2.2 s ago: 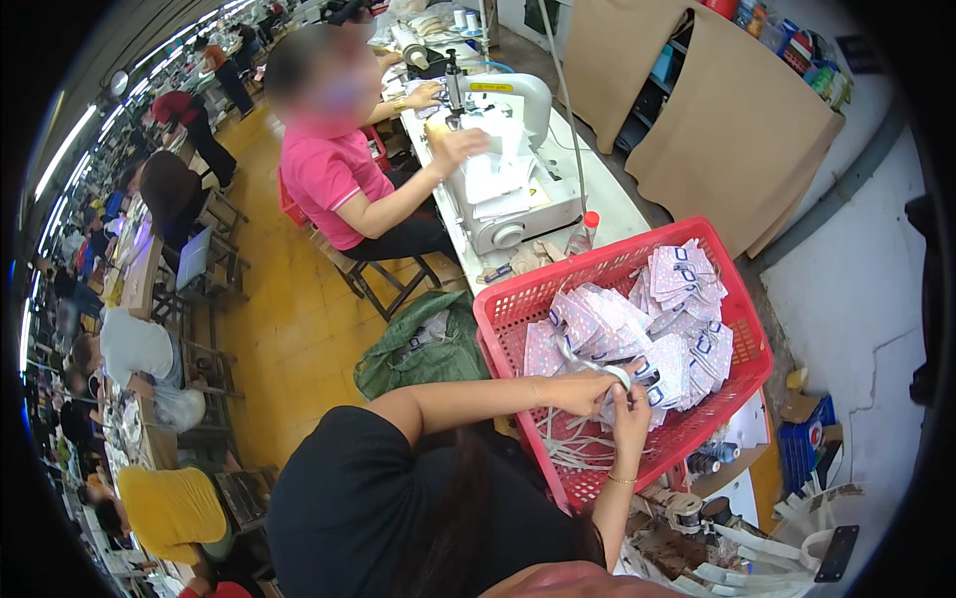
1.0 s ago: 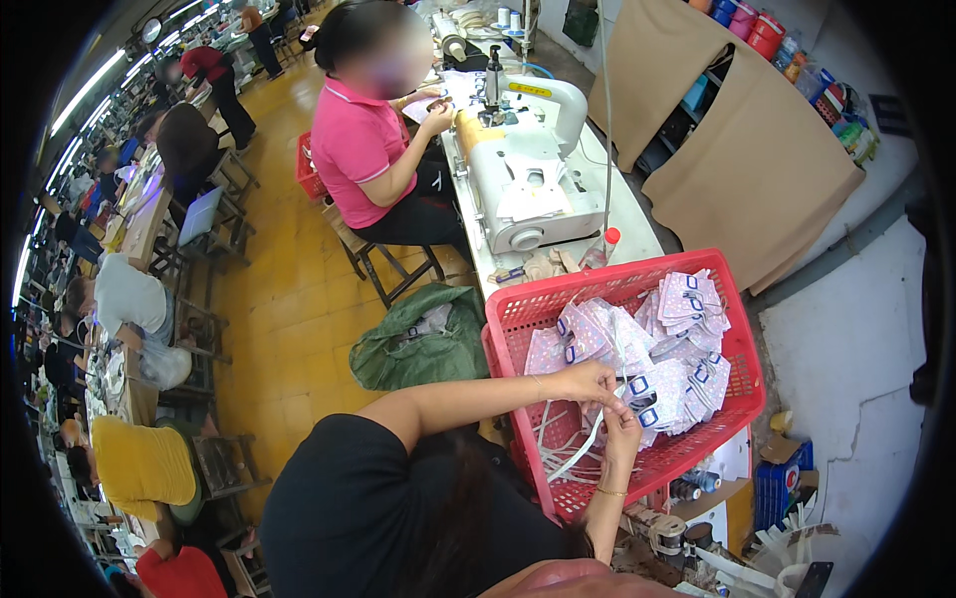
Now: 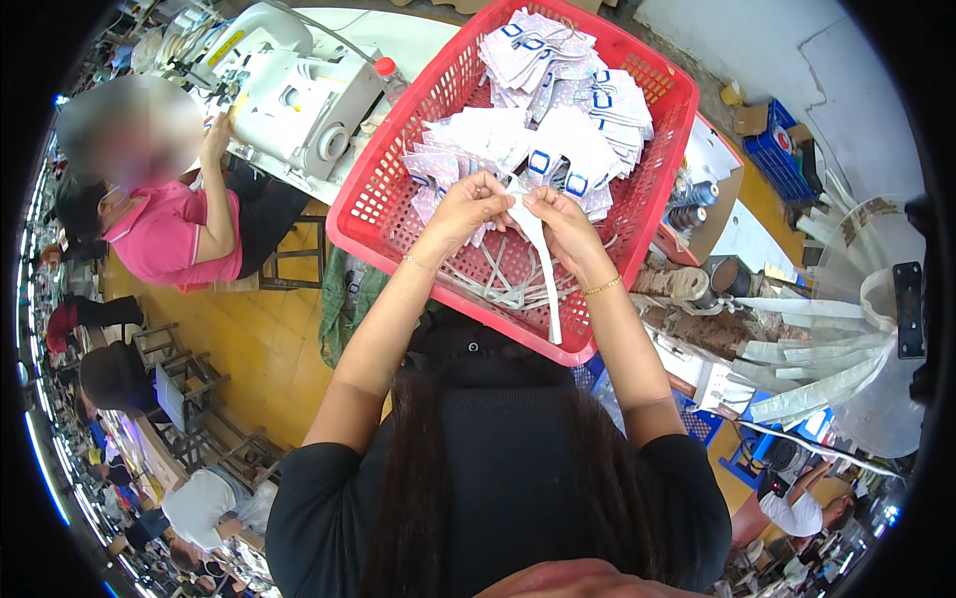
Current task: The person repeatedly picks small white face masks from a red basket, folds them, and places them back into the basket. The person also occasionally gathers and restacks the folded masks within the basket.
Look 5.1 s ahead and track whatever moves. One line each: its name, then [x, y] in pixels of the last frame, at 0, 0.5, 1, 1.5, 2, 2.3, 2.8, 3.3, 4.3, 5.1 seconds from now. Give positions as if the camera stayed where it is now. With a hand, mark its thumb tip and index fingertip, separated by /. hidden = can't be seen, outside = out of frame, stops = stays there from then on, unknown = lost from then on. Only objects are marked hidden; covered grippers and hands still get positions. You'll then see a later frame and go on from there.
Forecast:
white fabric strip: [524, 215] [523, 215] [506, 206] [511, 197] [506, 201] [491, 200] [397, 167] [519, 194] [528, 197] [492, 159]
left hand: [510, 199]/[508, 195] [516, 209]/[518, 192] [501, 180]/[509, 187] [510, 195]/[513, 188] [510, 199]/[517, 193] [486, 186]/[494, 184] [388, 159]/[397, 160] [519, 198]/[521, 195] [521, 204]/[522, 200] [359, 151]/[369, 148]
right hand: [527, 198]/[524, 200] [531, 193]/[529, 194] [512, 208]/[510, 204] [532, 195]/[531, 191] [524, 202]/[522, 202] [549, 191]/[543, 189] [588, 169]/[575, 165] [531, 193]/[530, 202] [539, 193]/[534, 197] [615, 176]/[605, 178]

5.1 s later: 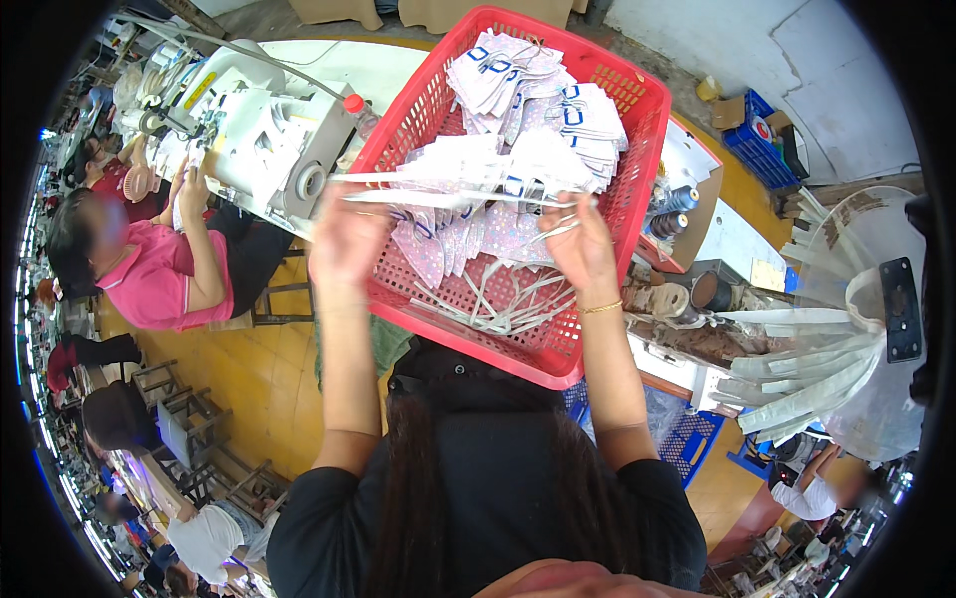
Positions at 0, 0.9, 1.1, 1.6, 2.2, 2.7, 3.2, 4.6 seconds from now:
white fabric strip: [463, 194] [501, 231] [496, 220] [508, 217] [512, 227] [519, 215] [562, 228] [549, 270]
left hand: [333, 197]/[342, 193] [491, 233]/[495, 230] [430, 206]/[441, 204] [418, 201]/[422, 197] [493, 230]/[495, 227] [467, 217]/[473, 214] [357, 212]/[360, 204] [409, 250]/[409, 241]
right hand: [589, 197]/[579, 200] [504, 224]/[504, 233] [550, 203]/[540, 210] [549, 198]/[533, 205] [502, 220]/[501, 227] [524, 203]/[509, 205] [644, 205]/[625, 194] [523, 315]/[510, 279]

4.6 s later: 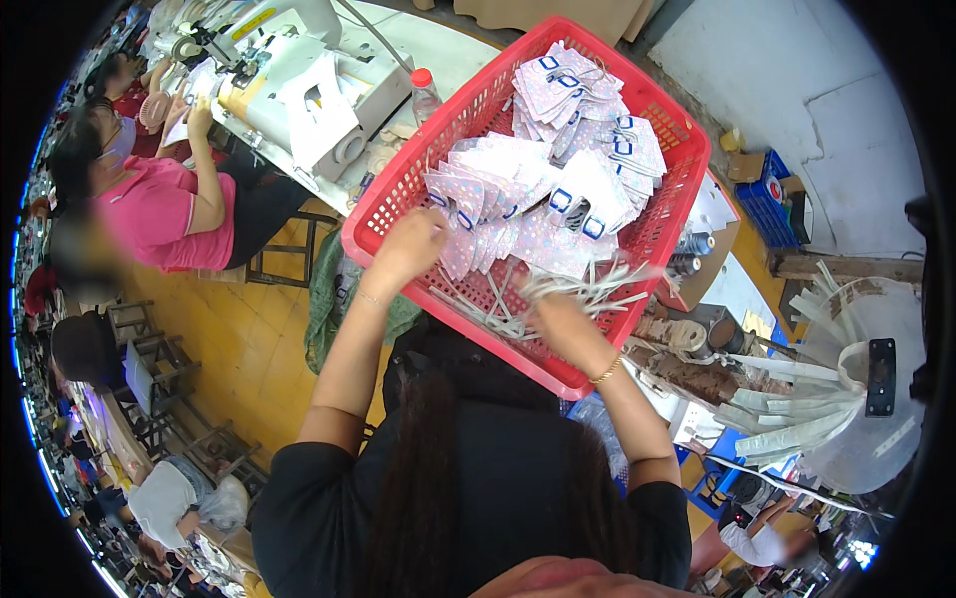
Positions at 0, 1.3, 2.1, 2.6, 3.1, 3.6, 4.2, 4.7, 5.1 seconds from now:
white fabric strip: [575, 286] [541, 313] [541, 313] [541, 313] hidden hidden hidden hidden hidden
large stack of pink patterned fabric pieces: [485, 191] [500, 181] [528, 188] [533, 186] [513, 160] [509, 170] [499, 177] [477, 180] [405, 157]
left hand: [445, 237]/[444, 228] [465, 132]/[472, 158] [489, 172]/[496, 188] [505, 194]/[503, 170] [457, 203]/[468, 160] [453, 202]/[463, 161] [456, 184]/[470, 158] [418, 171]/[439, 163] [378, 178]/[404, 168]
right hand: [543, 324]/[537, 286] [550, 190]/[558, 189] [549, 213]/[574, 194] [530, 231]/[575, 212] [523, 247]/[547, 217] [523, 236]/[552, 204] [525, 227]/[541, 206] [474, 252]/[525, 193] [427, 250]/[468, 166]

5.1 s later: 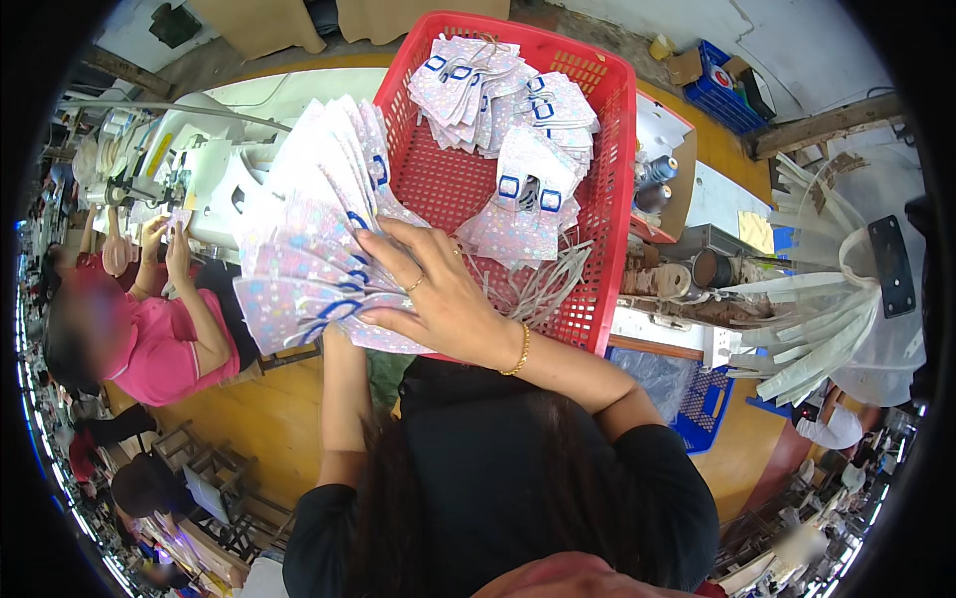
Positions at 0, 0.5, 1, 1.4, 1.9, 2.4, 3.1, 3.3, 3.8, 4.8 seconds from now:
large stack of pink patterned fabric pieces: [329, 232] [349, 232] [359, 249] [372, 265] [370, 247] [365, 243] [430, 197] [409, 178] [399, 176] [452, 205]
thin white tie string: hidden hidden hidden hidden hidden hidden [383, 328] [400, 315] [440, 284] [479, 285]
left hand: [325, 249]/[345, 228] [331, 253]/[352, 232] [362, 245]/[385, 223] [380, 240]/[403, 219] [354, 233]/[376, 211] [356, 244]/[378, 220] [371, 249]/[398, 210] [374, 234]/[391, 188] [381, 191]/[383, 171] [447, 183]/[448, 187]
right hand: [379, 314]/[374, 228] [491, 275]/[480, 281] [467, 279]/[461, 244] [482, 302]/[481, 276] [438, 572]/[407, 564] [434, 565]/[413, 519] [507, 247]/[497, 218] [507, 211]/[481, 202] [491, 228]/[455, 277] [482, 273]/[506, 300]

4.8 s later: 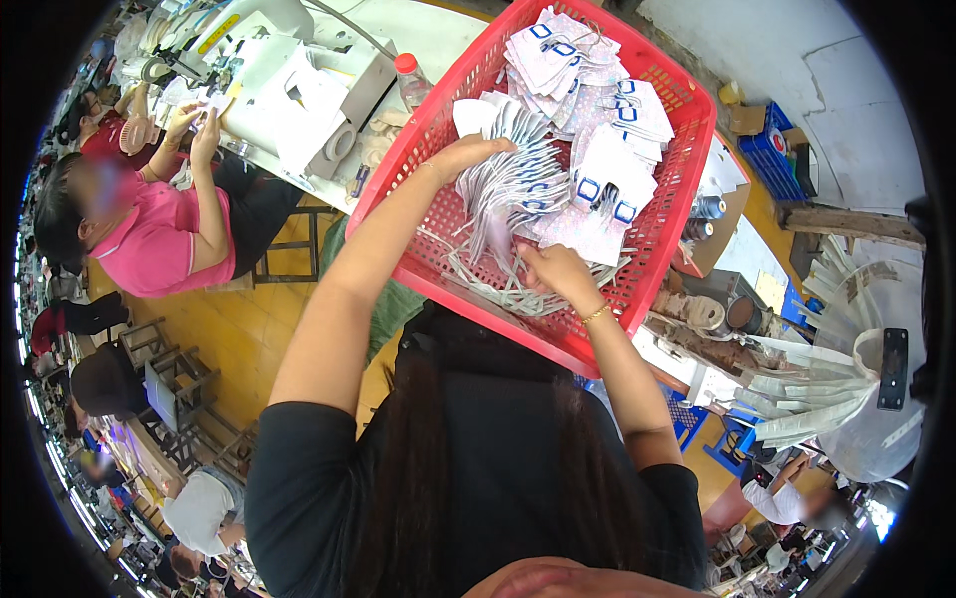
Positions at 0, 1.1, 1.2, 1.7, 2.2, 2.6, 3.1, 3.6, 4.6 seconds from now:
thin white tie string: [515, 257] [683, 124] [691, 148] [575, 267] hidden hidden hidden hidden hidden
left hand: [514, 149]/[509, 152] [494, 217]/[514, 174] [494, 215]/[511, 157] [495, 208]/[477, 123] [472, 188]/[474, 132] [454, 188]/[443, 158] [534, 208]/[523, 206] [554, 182]/[546, 184] [499, 298]/[491, 292]
right hand: [523, 246]/[536, 280] [710, 127]/[706, 121] [775, 190]/[771, 187] [553, 294]/[566, 293] [511, 237]/[534, 186] [493, 232]/[487, 202] [670, 545]/[677, 489] [684, 546]/[668, 522] [569, 320]/[570, 323]

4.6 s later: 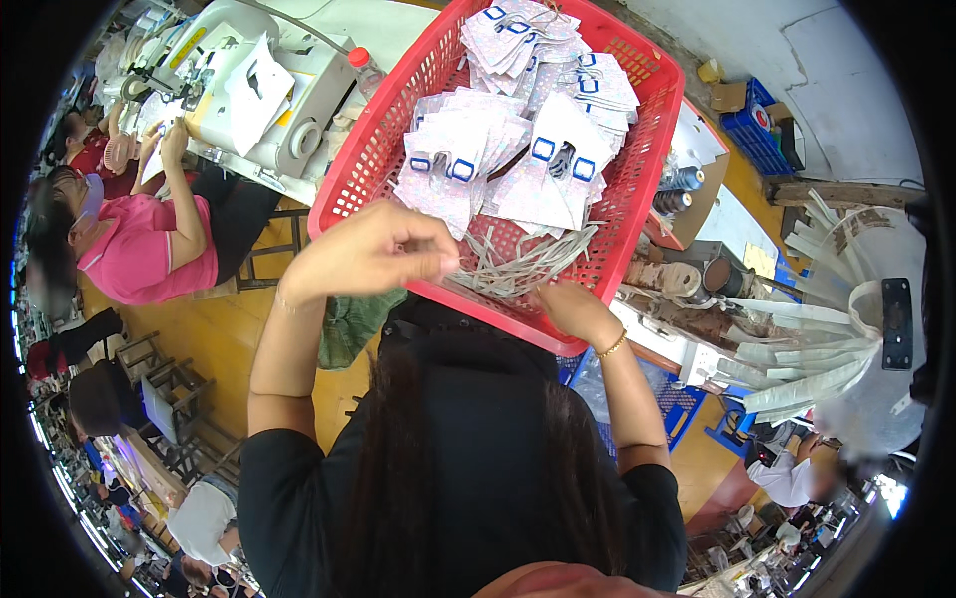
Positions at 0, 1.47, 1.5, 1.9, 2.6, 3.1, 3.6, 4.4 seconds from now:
large stack of pink patterned fabric pieces: [456, 154] [452, 145] [450, 144] [446, 145] [448, 147] [447, 152] [451, 150] [409, 128]
left hand: [447, 272]/[441, 267] [438, 153]/[439, 130] [436, 153]/[439, 133] [448, 167]/[443, 134] [463, 174]/[447, 131] [453, 160]/[459, 137] [465, 179]/[457, 140] [422, 148]/[416, 132]
right hand: [541, 299]/[543, 302] [473, 185]/[483, 161] [470, 174]/[480, 150] [499, 147]/[480, 108] [471, 147]/[500, 129] [486, 146]/[453, 121] [447, 134]/[475, 123] [472, 178]/[493, 170]

